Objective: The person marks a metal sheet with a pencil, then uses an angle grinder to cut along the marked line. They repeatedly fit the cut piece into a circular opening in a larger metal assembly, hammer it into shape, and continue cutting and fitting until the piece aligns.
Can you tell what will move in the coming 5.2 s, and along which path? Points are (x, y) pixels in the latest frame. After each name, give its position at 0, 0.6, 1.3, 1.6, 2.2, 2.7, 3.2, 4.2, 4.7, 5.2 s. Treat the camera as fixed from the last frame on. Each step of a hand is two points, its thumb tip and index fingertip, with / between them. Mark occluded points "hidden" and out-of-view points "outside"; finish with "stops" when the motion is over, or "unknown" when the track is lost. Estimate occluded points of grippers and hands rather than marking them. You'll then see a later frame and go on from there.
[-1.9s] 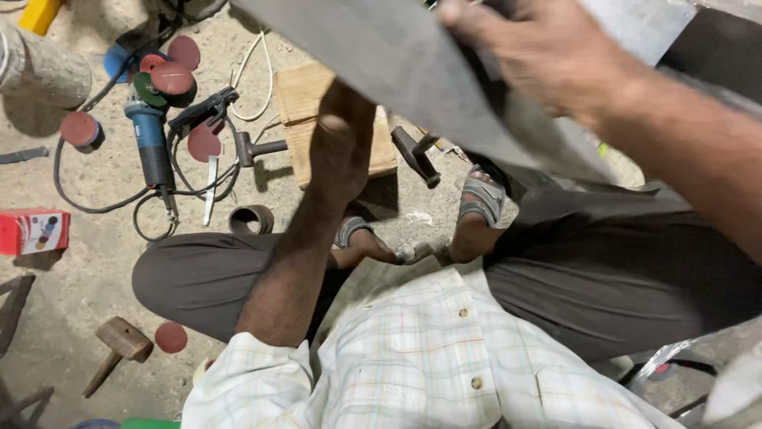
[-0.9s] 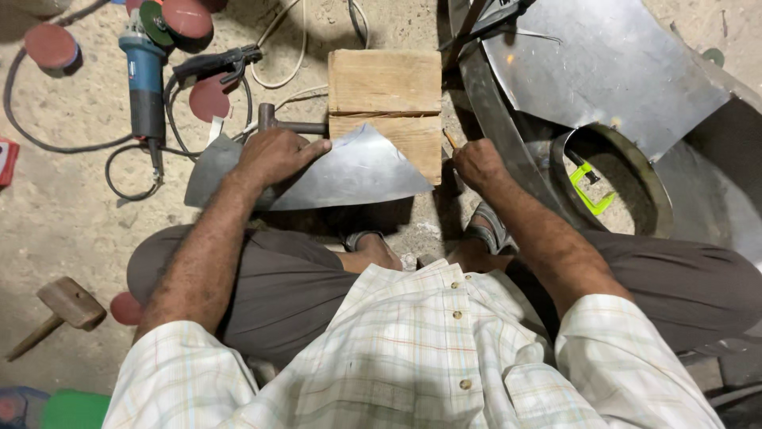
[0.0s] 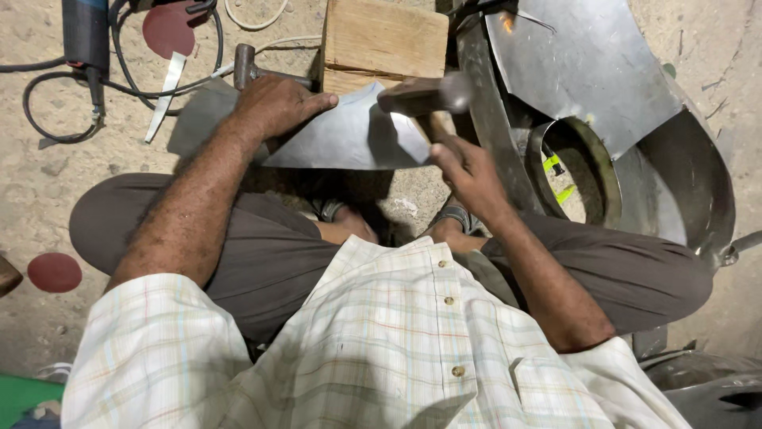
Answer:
curved cut piece of sheet metal: (307, 133) (304, 127) (307, 128) (300, 123) (288, 113) (283, 113) (286, 111) hidden (563, 17) (561, 165)
steel hammer with wooden handle: (429, 105) (489, 75) (416, 94) (482, 89) (476, 118) (396, 89) (423, 85) (435, 186) stops
left hand: (344, 103)/(312, 119) (334, 100)/(295, 119) (325, 100)/(283, 118) (313, 93)/(276, 115) (300, 74)/(267, 102) (303, 75)/(266, 102) (302, 75)/(268, 92) unknown
right hand: (446, 149)/(446, 164) (509, 140)/(484, 166) (421, 130)/(429, 122) (473, 144)/(464, 156) (469, 155)/(458, 149) (411, 125)/(422, 144) (437, 138)/(439, 141) (445, 200)/(447, 192) (716, 83)/(727, 51) (594, 177)/(595, 179)

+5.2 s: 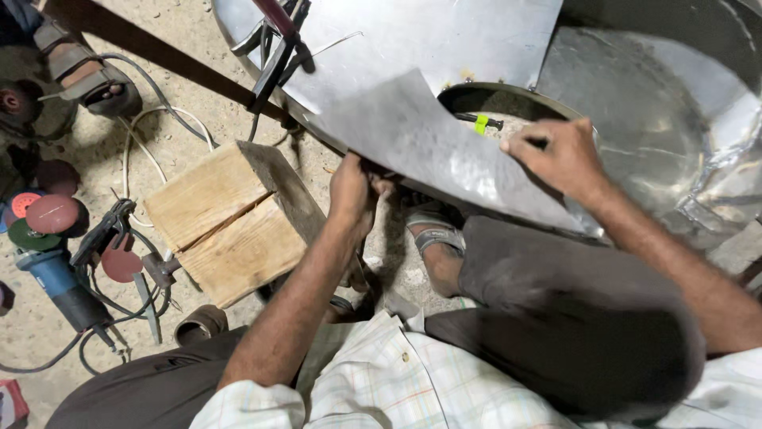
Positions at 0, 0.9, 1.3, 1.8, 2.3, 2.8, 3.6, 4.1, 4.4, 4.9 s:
curved cut piece of sheet metal: (458, 161) (459, 187) (464, 187) (462, 183) (465, 178) (462, 180) (462, 184) (468, 189) stops
left hand: (362, 144)/(384, 141) (370, 166)/(373, 173) (372, 171)/(372, 179) (372, 161)/(373, 169) (374, 157)/(375, 166) (373, 152)/(375, 163) (389, 163)/(383, 178) (388, 162)/(371, 185) (389, 156)/(382, 179) (394, 150)/(392, 184)
right hand: (505, 147)/(512, 141) (500, 186)/(510, 187) (504, 186)/(511, 183) (500, 182)/(509, 182) (499, 179)/(506, 181) (500, 183)/(505, 180) (498, 185)/(506, 183) (495, 186)/(503, 182) stops

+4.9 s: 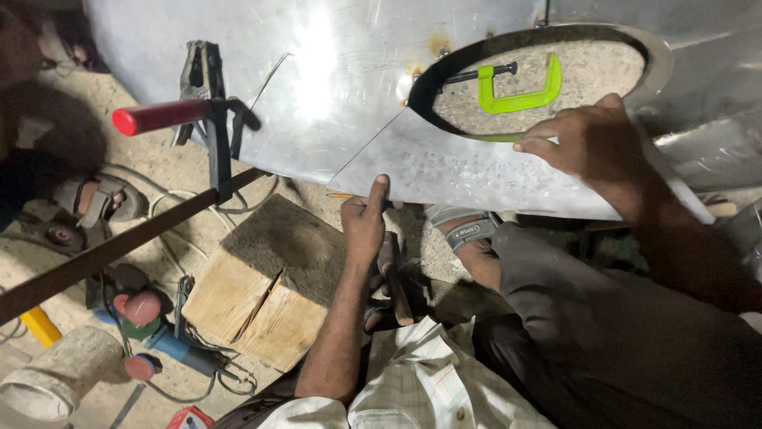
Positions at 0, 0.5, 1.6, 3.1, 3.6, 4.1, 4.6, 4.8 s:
curved cut piece of sheet metal: (494, 175) (493, 177) (491, 164) (479, 155) (477, 156) (481, 153) stops
left hand: (385, 168)/(399, 203) (383, 172)/(377, 221) (390, 160)/(390, 209) (388, 145)/(394, 192) (387, 143)/(392, 193) stops
right hand: (521, 155)/(531, 143) (496, 153)/(497, 147) (503, 144)/(502, 131) (494, 133)/(495, 121) (497, 131)/(498, 121) (500, 127)/(508, 117) stops

